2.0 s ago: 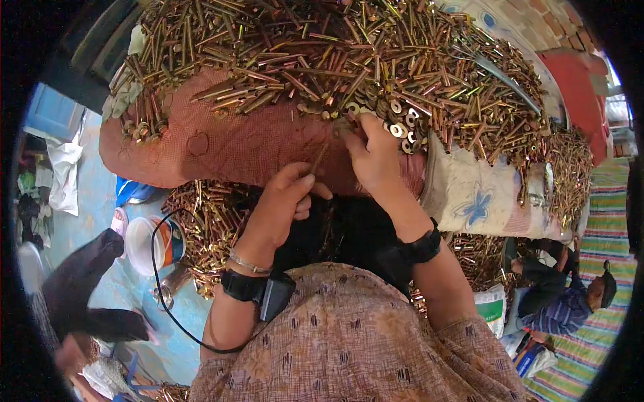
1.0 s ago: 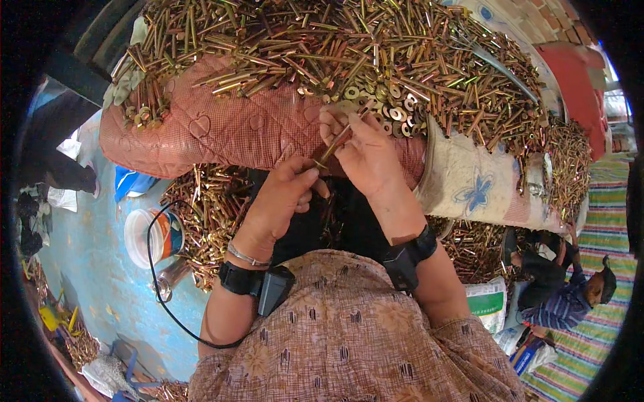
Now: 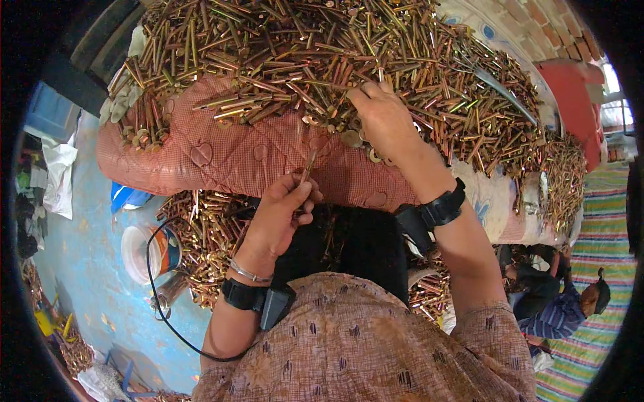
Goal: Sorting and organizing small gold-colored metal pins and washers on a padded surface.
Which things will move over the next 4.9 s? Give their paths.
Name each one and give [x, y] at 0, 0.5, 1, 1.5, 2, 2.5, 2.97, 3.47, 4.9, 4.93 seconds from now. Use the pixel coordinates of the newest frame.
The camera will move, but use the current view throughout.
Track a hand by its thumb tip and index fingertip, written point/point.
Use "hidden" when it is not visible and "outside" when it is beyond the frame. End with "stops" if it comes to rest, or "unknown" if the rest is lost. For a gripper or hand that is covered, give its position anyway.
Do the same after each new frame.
bunch of gold anchor bolts: [307, 171] [300, 168] [300, 172] [299, 181] [299, 182] [299, 181] [304, 185] [306, 175] [286, 172] [284, 172]
gold bolt: hidden hidden [340, 162] [326, 171] [328, 177] [330, 175] [336, 181] [331, 181] [330, 162] [330, 161]
gold metal sleeve: hidden hidden [364, 120] [358, 130] [352, 141] [369, 148] [368, 141] [349, 158] [344, 130] [343, 130]
gold washer: hidden hidden hidden [342, 135] [342, 150] [334, 169] [339, 175] [334, 176] [328, 168] [328, 167]
left hand: [308, 184]/[310, 185] [309, 183]/[308, 184] [315, 180]/[320, 178] [317, 197]/[317, 197] [316, 199]/[315, 198] [316, 197]/[315, 196] [320, 201]/[320, 202] [323, 196]/[321, 193] [299, 181]/[306, 180] [299, 182]/[307, 181]
right hand: [367, 109]/[358, 95] [348, 90]/[351, 74] [352, 132]/[351, 134] [351, 147]/[355, 132] [345, 153]/[343, 153] [364, 138]/[356, 139] [377, 126]/[369, 119] [357, 138]/[350, 135] [331, 138]/[338, 132] [331, 137]/[337, 131]

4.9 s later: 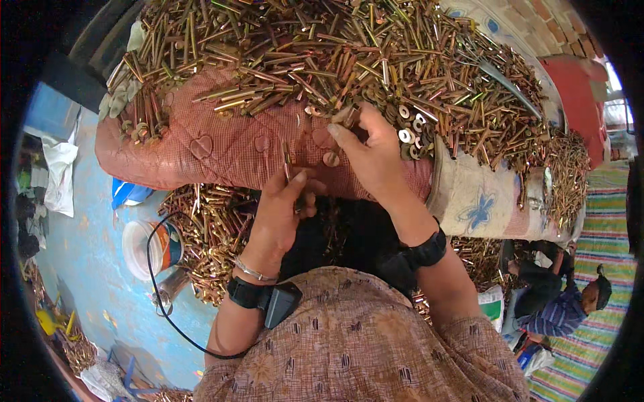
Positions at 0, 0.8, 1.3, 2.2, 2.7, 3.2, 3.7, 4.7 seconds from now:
bunch of gold anchor bolts: [287, 164] [290, 165] [302, 163] [312, 173] [320, 173] [282, 169] [276, 167] [287, 161]
gold bolt: [333, 153] [340, 147] [331, 173] [331, 175] [337, 184] [325, 150] [322, 156] [316, 168]
gold metal sleeve: [347, 121] [352, 128] [339, 143] [339, 152] hidden hidden hidden [327, 147]
left hand: [302, 174]/[309, 173] [305, 177]/[310, 175] [322, 177]/[321, 171] [327, 193]/[327, 186] [335, 195]/[335, 186] [297, 180]/[300, 174] [293, 180]/[297, 175] [308, 175]/[307, 170]
right hand: [335, 128]/[341, 122] [340, 125]/[343, 125] [322, 145]/[338, 149] [331, 144]/[327, 145] [344, 129]/[342, 129] [316, 96]/[322, 96] [316, 89]/[322, 98] [306, 119]/[308, 118]

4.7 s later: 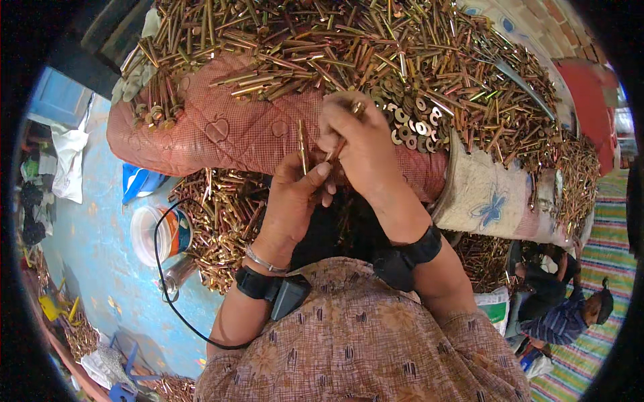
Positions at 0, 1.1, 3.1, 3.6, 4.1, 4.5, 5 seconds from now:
gold metal sleeve: [345, 136] [327, 152] hidden hidden hidden hidden hidden
gold bolt: hidden hidden [336, 147] [342, 151] [341, 152] [333, 160] [337, 146]
gold washer: hidden hidden [372, 116] [354, 120] [358, 130] [350, 134] [340, 140]
left hand: [325, 163]/[324, 159] [328, 171]/[333, 165] [325, 175]/[324, 171] [329, 175]/[327, 171] [329, 177]/[328, 176] [328, 176]/[326, 175] [327, 173]/[325, 171]
right hand: [326, 107]/[327, 106] [332, 122]/[333, 117] [371, 127]/[374, 111] [360, 125]/[358, 118] [362, 137]/[360, 124] [354, 137]/[352, 129] [366, 86]/[371, 79]

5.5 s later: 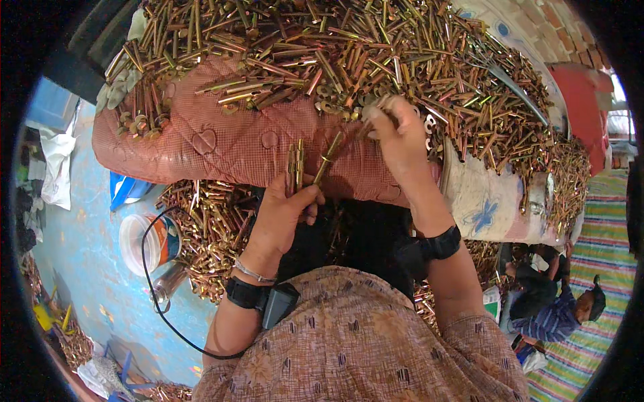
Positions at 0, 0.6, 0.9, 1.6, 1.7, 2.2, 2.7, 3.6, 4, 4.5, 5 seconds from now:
bunch of gold anchor bolts: [295, 168] [301, 175] [310, 176] [322, 163] [323, 165] [330, 160] [323, 162] [320, 169] [317, 171] [322, 170] [328, 177]
gold bolt: [327, 161] [335, 176] [344, 177] [344, 173] [344, 173] hidden hidden hidden hidden hidden hidden
gold washer: [327, 159] [339, 170] [346, 174] hidden hidden hidden hidden hidden hidden hidden hidden
gold metal sleeve: [371, 118] [372, 128] [375, 138] [355, 152] [355, 151] hidden hidden hidden hidden hidden hidden
gold bolt: hidden hidden hidden hidden hidden hidden hidden [350, 160] [347, 162] [352, 163] [358, 175]
gold washer: hidden hidden hidden hidden hidden hidden hidden hidden [382, 124] [360, 158] [354, 179]
gold metal sleeve: hidden hidden hidden hidden hidden hidden hidden [401, 119] [397, 125] [392, 133] [387, 141]
left hand: [316, 187]/[313, 182] [320, 198]/[318, 191] [328, 198]/[326, 193] [339, 176]/[337, 165] [344, 180]/[340, 167] [347, 187]/[346, 172] [345, 187]/[339, 177] [343, 191]/[337, 181] [339, 192]/[334, 182] [343, 192]/[341, 187] [345, 201]/[341, 194]
right hand: [371, 111]/[372, 108] [380, 111]/[372, 112] [385, 119]/[375, 118] [350, 160]/[347, 165] [348, 161]/[344, 167] [421, 96]/[423, 83] [412, 83]/[412, 67] [382, 129]/[384, 127] [381, 133]/[383, 121] [367, 161]/[367, 150] [404, 115]/[395, 110]

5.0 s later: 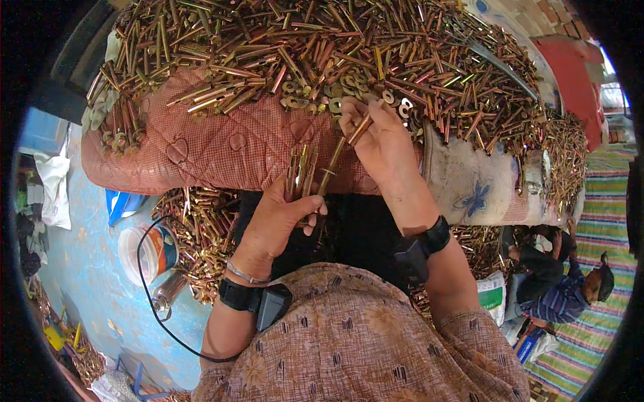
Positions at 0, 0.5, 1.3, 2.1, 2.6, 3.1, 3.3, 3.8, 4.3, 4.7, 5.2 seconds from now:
bunch of gold anchor bolts: [301, 173] [300, 175] [299, 175] [284, 167] [259, 155] [258, 163] [267, 157] [279, 163] [277, 159] [269, 156] [262, 162]
gold bolt: [331, 168] [331, 169] [329, 173] [316, 176] [319, 137] [308, 160] [308, 168] [311, 156] [292, 152] hidden hidden
gold washer: [328, 172] [328, 173] [328, 175] [312, 184] [317, 141] hidden hidden hidden hidden hidden hidden
gold metal sleeve: [360, 130] [357, 127] [358, 131] [326, 156] [334, 120] [322, 112] [321, 117] [315, 146] [292, 141] hidden hidden
gold bolt: hidden hidden hidden hidden hidden hidden hidden hidden [369, 66] [304, 151] [292, 145]
left hand: [319, 196]/[316, 189] [318, 198]/[314, 190] [316, 201]/[314, 188] [311, 187]/[307, 180] [288, 169]/[290, 159] [287, 177]/[285, 164] [293, 176]/[292, 159] [302, 185]/[300, 171] [302, 180]/[302, 171] [301, 173]/[297, 159] [290, 178]/[287, 173]
right hand: [375, 101]/[365, 97] [375, 98]/[368, 100] [373, 101]/[365, 99] [334, 127]/[325, 128] [338, 65]/[340, 65] [296, 114]/[302, 111] [300, 120]/[303, 119] [356, 69]/[356, 56] [365, 68]/[366, 57] [312, 121]/[308, 122] [302, 72]/[309, 61]

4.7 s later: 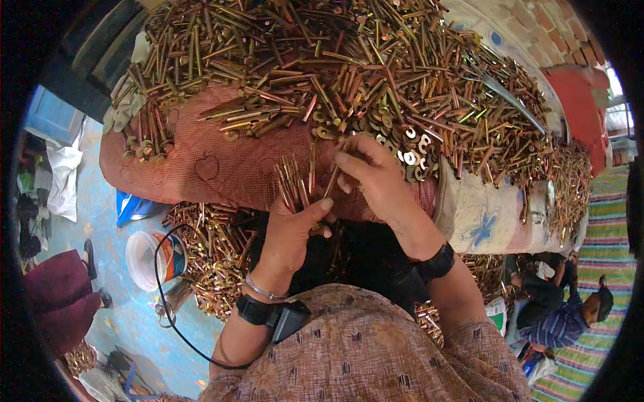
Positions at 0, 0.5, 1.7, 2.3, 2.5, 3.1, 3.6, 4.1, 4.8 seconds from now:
bunch of gold anchor bolts: [297, 182] [289, 187] [296, 193] [300, 193] [298, 193] [304, 197] [300, 190] [307, 190] [306, 190]
gold bolt: [331, 181] [319, 173] [328, 184] [331, 192] [331, 187] [335, 198] [329, 197] hidden hidden
gold washer: hidden hidden hidden [343, 169] [332, 186] [339, 191] hidden hidden hidden
gold metal sleeve: hidden hidden hidden hidden hidden [359, 157] [335, 175] hidden hidden
gold bolt: hidden hidden hidden hidden hidden hidden hidden [396, 92] [356, 174]
left hand: [327, 201]/[323, 188] [315, 204]/[311, 199] [318, 211]/[315, 208] [322, 214]/[321, 209] [323, 213]/[321, 208] [326, 219]/[324, 213] [323, 208]/[321, 196] [327, 219]/[324, 203] [329, 211]/[333, 194]
right hand: [341, 154]/[337, 153] [330, 102]/[337, 92] [371, 161]/[372, 148] [351, 182]/[353, 168] [364, 158]/[359, 154] [368, 139]/[358, 136] [327, 184]/[320, 184] [404, 117]/[407, 106] [355, 177]/[355, 167]

